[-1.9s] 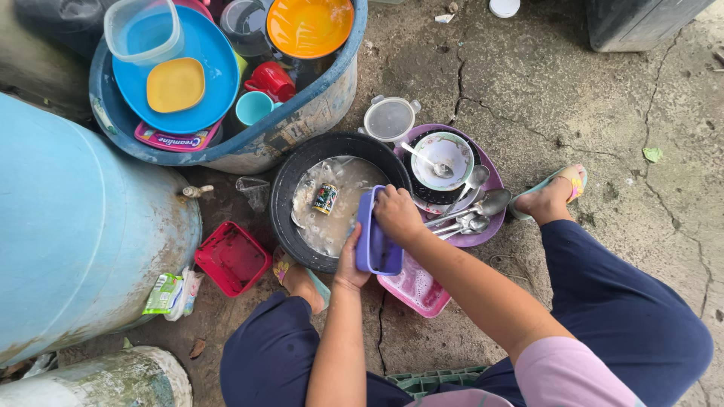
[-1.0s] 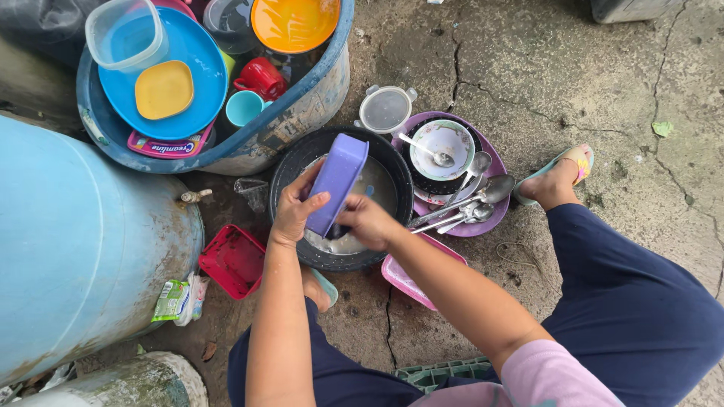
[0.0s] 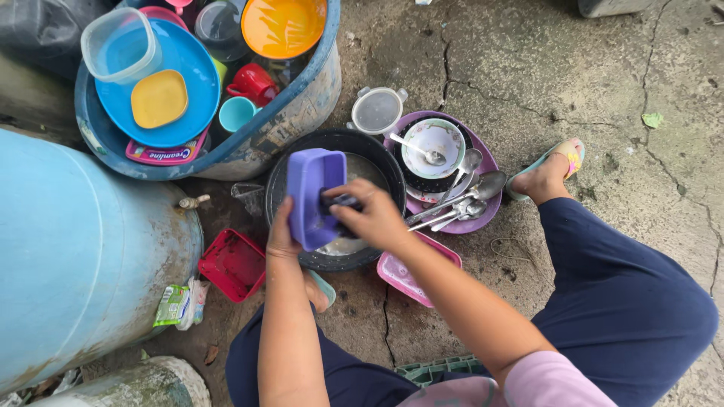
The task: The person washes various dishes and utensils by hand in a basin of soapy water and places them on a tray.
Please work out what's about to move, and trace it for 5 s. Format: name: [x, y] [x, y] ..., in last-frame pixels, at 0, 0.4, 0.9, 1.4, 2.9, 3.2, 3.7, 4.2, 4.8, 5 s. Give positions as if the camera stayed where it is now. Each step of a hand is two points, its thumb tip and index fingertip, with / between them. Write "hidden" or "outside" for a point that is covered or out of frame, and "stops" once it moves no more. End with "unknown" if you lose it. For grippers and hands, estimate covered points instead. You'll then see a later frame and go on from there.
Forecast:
purple rectangular plastic container: [316, 197] [337, 206] [318, 207] [342, 205] [329, 203] [285, 177] [190, 100] [249, 109] [277, 67] [277, 67]
dark scrubbing pad: [340, 208] [360, 200] [379, 192] [333, 218] hidden [368, 192] [412, 271] [416, 275] [401, 260] [402, 262]
blue plastic spoon: [352, 216] [352, 216] [352, 216] [352, 216] [352, 216] [352, 216] [352, 216] [352, 216] [352, 216] [343, 228]
left hand: [285, 198]/[305, 191] [322, 202]/[324, 189] [312, 199]/[308, 192] [318, 198]/[335, 202] [326, 196]/[321, 183] [311, 182]/[245, 166] [212, 122]/[149, 105] [220, 127]/[207, 143] [345, 229]/[346, 224] [343, 231]/[342, 229]
right hand: [338, 213]/[332, 198] [339, 245]/[329, 239] [383, 195]/[374, 180] [324, 254]/[329, 228] [335, 196]/[331, 187] [375, 208]/[365, 199] [415, 276]/[411, 270] [418, 277]/[415, 272] [406, 276]/[393, 262] [407, 273]/[402, 263]

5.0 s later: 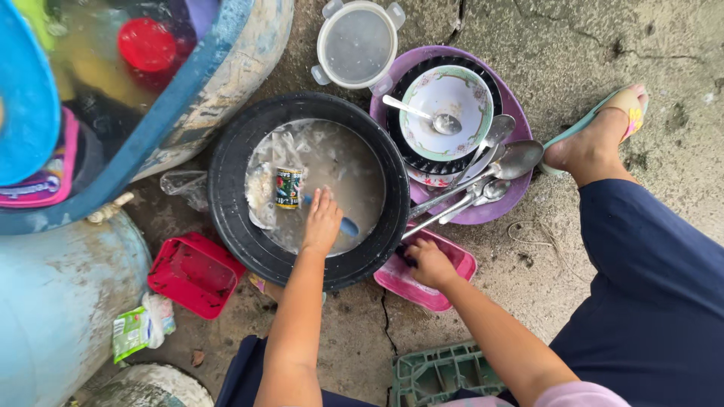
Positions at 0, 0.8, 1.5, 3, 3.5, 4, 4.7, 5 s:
dark scrubbing pad: [408, 256] [426, 278] hidden [445, 299] [443, 300] [445, 295] [445, 287] [406, 264]
blue plastic spoon: [335, 217] [388, 256] [440, 295] [172, 111] [188, 20] stops
metal spoon: hidden hidden hidden hidden hidden hidden [330, 221] [359, 227]
left hand: [335, 217]/[334, 212] [425, 288]/[432, 282] [440, 308]/[441, 313] [181, 164]/[179, 169] [263, 221]/[253, 225] [285, 203]/[253, 194] [340, 220]/[341, 217] [363, 253]/[361, 238]
right hand: [415, 271]/[408, 256] [429, 275]/[433, 269] [438, 251]/[441, 255] [443, 270]/[440, 280] [431, 292]/[436, 282] [434, 285]/[439, 280] [435, 280]/[440, 267] [403, 272]/[404, 246]

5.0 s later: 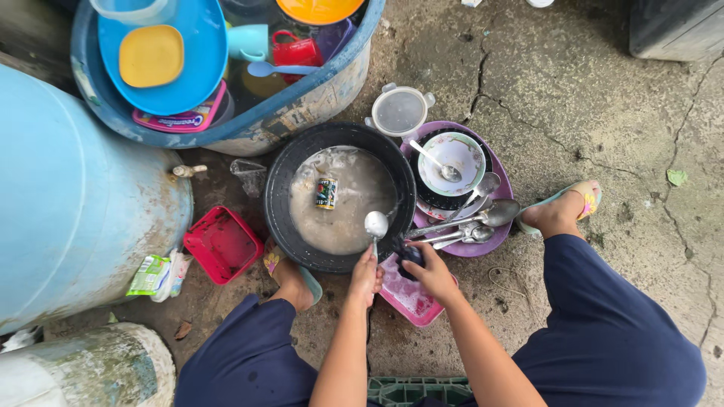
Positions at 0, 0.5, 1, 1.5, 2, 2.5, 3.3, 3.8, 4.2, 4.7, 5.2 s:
dark scrubbing pad: [411, 260] [379, 239] [419, 225] [402, 261] [426, 278] [425, 290] [423, 284] [435, 301] [446, 310] [428, 290] [388, 241]
metal spoon: [376, 235] [380, 261] [399, 249] [393, 232] [251, 94] hidden hidden hidden hidden hidden hidden
bunch of metal spoons: hidden hidden hidden hidden hidden hidden hidden [321, 208] [333, 244] [333, 232] [333, 221]
small sardine can: [326, 193] [326, 193] [326, 193] [326, 193] [326, 193] [328, 202] [352, 202] stops
left hand: [374, 257]/[374, 246] [379, 275]/[384, 262] [388, 278]/[399, 267] [391, 254]/[401, 261] [266, 121]/[276, 134] [327, 199]/[324, 202] [327, 233]/[315, 223] [315, 219]/[307, 216] [326, 208]/[329, 215] [370, 242]/[361, 240] [322, 229]/[322, 230]
right hand: [408, 265]/[411, 246] [379, 240]/[373, 228] [420, 208]/[406, 203] [391, 234]/[386, 243] [422, 278]/[418, 265] [431, 309]/[423, 288] [428, 303]/[421, 284] [436, 308]/[428, 285] [445, 317]/[440, 293] [426, 313]/[425, 288] [373, 215]/[375, 215]

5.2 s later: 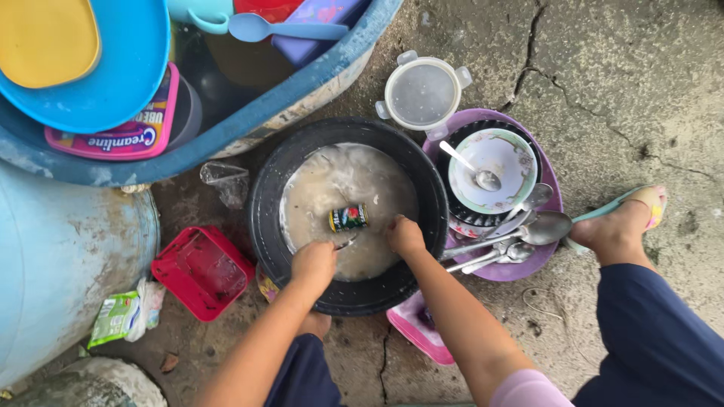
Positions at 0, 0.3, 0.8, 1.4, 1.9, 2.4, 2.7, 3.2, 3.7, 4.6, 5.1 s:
bunch of metal spoons: [342, 244] [341, 212] [355, 190] [334, 177] [325, 169] [312, 172] [295, 165] [298, 168] [305, 167] [343, 180] [322, 173]
left hand: [329, 256]/[328, 256] [338, 232]/[340, 213] [367, 191]/[366, 180] [338, 175]/[339, 167] [325, 163]/[325, 153] [318, 174]/[325, 171] [305, 168]/[314, 164] [307, 173]/[313, 178] [311, 176]/[312, 179] [352, 177]/[352, 179] [330, 171]/[323, 169]
right hand: [388, 230]/[389, 227] [396, 216]/[399, 210] [391, 145]/[387, 136] [401, 172]/[405, 159] [347, 146]/[343, 138] [347, 136]/[348, 129] [319, 144]/[319, 138] [324, 167]/[322, 155] [371, 171]/[361, 159] [395, 166]/[399, 146] [375, 202]/[370, 190]

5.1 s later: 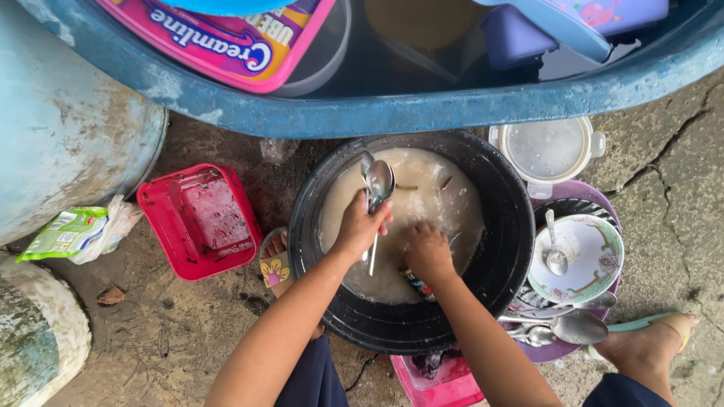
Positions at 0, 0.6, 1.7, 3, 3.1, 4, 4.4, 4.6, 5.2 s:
bunch of metal spoons: [377, 198] [386, 217] [393, 213] [405, 212] [408, 211] [400, 206] [397, 211] [392, 220] [400, 220]
left hand: [388, 201]/[379, 193] [403, 211]/[405, 218] [411, 214]/[408, 221] [403, 221]/[401, 212] [404, 220]/[405, 211] [399, 223]/[400, 210] [398, 223]/[395, 210] [405, 235]/[404, 224] [415, 235]/[416, 213]
right hand: [407, 250]/[408, 233] [443, 240]/[441, 229] [443, 200]/[444, 203] [436, 219]/[427, 219] [423, 223]/[418, 226] [386, 289]/[381, 276] [429, 242]/[421, 240] [442, 243]/[438, 234] [435, 244]/[437, 248]

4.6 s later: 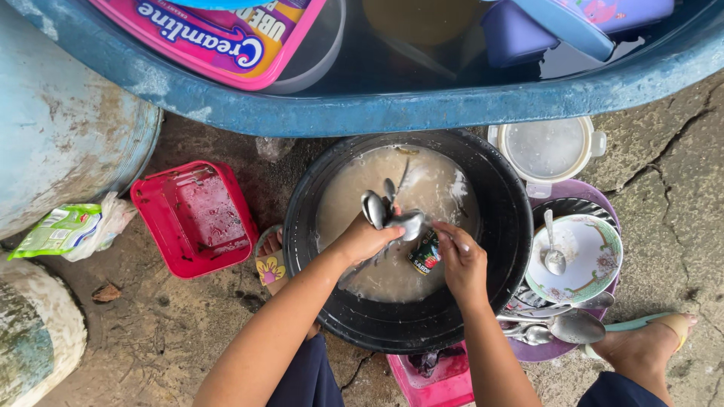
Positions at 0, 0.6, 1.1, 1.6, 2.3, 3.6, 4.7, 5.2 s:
bunch of metal spoons: [387, 215] [395, 215] [388, 219] [398, 201] [419, 203] [435, 227] [420, 211] [454, 218]
teal plastic mug: hidden hidden hidden outside outside outside [554, 67] [574, 70]
left hand: [401, 230]/[399, 219] [410, 230]/[412, 207] [407, 227]/[416, 225] [406, 232]/[406, 217] [414, 233]/[421, 213] [446, 246]/[447, 243] [437, 211]/[436, 229] [444, 235]/[451, 221]
right hand: [438, 238]/[433, 229] [430, 238]/[433, 242] [419, 242]/[421, 237] [477, 191]/[486, 190] outside [628, 59]/[672, 16] [630, 107]/[626, 49] [644, 102]/[634, 63]

